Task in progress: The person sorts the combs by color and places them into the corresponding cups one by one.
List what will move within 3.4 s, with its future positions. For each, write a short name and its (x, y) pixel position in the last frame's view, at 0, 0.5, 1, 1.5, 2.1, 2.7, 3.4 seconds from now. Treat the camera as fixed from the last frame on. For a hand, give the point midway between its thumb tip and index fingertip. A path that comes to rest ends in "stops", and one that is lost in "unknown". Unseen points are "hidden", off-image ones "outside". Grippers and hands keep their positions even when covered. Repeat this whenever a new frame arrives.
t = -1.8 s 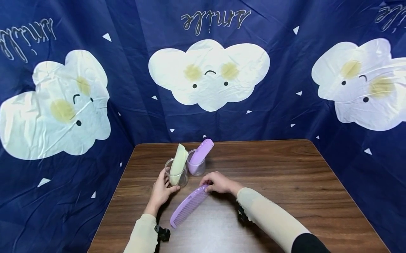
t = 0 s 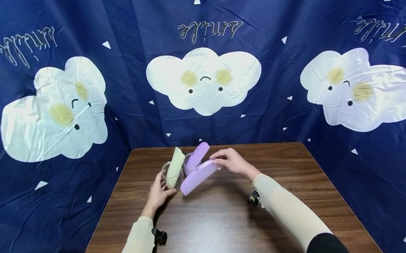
purple comb: (199, 176) (203, 167) (206, 154) (208, 148) (205, 149) (200, 154) (197, 155)
right hand: (206, 162) (210, 153) (214, 143) (215, 139) (209, 137) (202, 142) (198, 144)

